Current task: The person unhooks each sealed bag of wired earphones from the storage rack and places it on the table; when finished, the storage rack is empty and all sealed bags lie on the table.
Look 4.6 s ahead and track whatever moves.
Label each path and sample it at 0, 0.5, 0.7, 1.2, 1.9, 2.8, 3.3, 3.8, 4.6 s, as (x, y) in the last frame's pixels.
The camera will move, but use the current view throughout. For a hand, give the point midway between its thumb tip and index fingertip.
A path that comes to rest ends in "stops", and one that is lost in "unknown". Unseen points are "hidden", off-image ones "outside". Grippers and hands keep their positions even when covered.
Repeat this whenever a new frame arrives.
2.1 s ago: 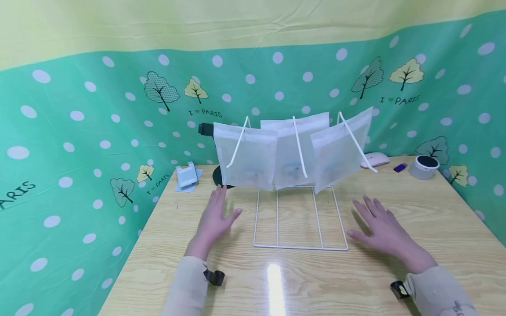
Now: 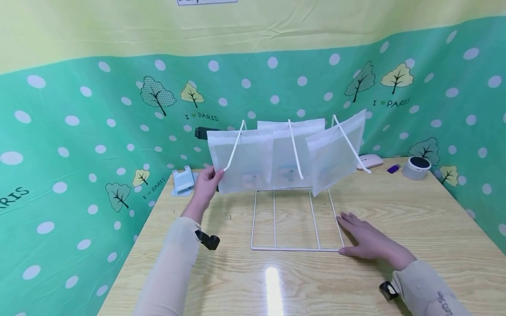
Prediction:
translucent white sealed earphone bag: (241, 162) (241, 164) (241, 166) (239, 172) (237, 184) (230, 202) (203, 197) (190, 200) (225, 223)
left hand: (219, 170) (221, 172) (221, 174) (218, 179) (216, 193) (206, 215) (177, 215) (164, 218) (195, 224)

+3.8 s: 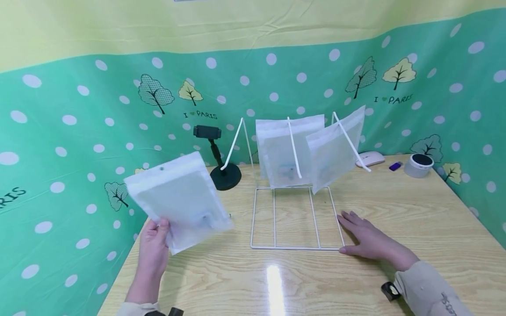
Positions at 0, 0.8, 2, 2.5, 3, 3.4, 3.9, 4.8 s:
translucent white sealed earphone bag: (180, 202) (220, 224) stops
left hand: (162, 218) (195, 223) (195, 227) (208, 217) (240, 199) (258, 183) (264, 172) (275, 170)

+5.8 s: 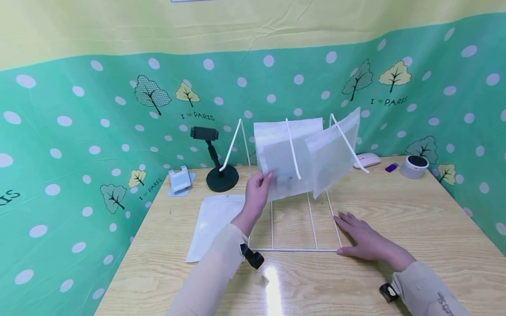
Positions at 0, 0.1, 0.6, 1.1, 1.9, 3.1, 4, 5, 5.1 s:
translucent white sealed earphone bag: (288, 166) (290, 166) (292, 169) (294, 180) (297, 198) (286, 212) (160, 192) (157, 232) (162, 233)
left hand: (270, 174) (270, 176) (270, 183) (270, 193) (269, 209) (249, 223) (134, 209) (127, 230) (131, 230)

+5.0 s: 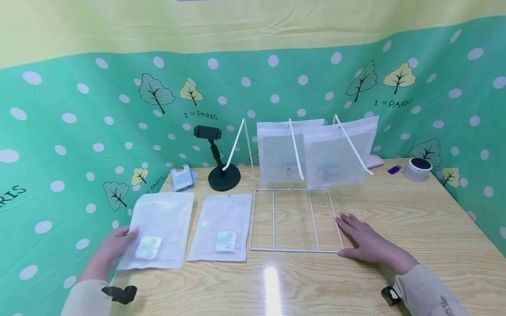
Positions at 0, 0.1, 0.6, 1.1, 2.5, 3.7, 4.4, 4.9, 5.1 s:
translucent white sealed earphone bag: (159, 230) (164, 231) (169, 234) stops
left hand: (129, 228) (134, 227) (141, 232) (138, 232) (242, 225) unknown

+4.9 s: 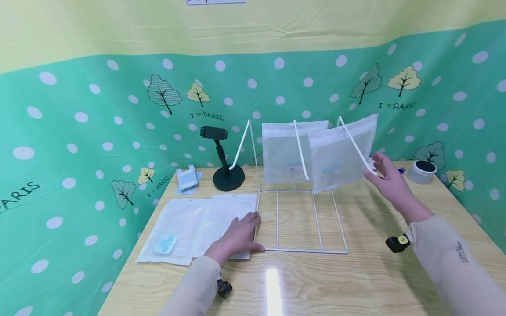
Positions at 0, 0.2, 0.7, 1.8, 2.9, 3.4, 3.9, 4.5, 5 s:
translucent white sealed earphone bag: (342, 155) (342, 155) (344, 158) (367, 193) hidden hidden (400, 208) (377, 219) (362, 225)
right hand: (371, 160) (367, 154) (366, 163) (393, 189) unknown

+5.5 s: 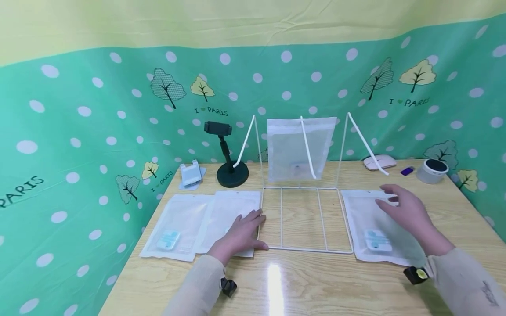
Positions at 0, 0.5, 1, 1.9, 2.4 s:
translucent white sealed earphone bag: (299, 149) (299, 149) (299, 149) (306, 160) (311, 180)
right hand: (378, 194) (334, 164) (324, 148) (326, 158) (334, 176)

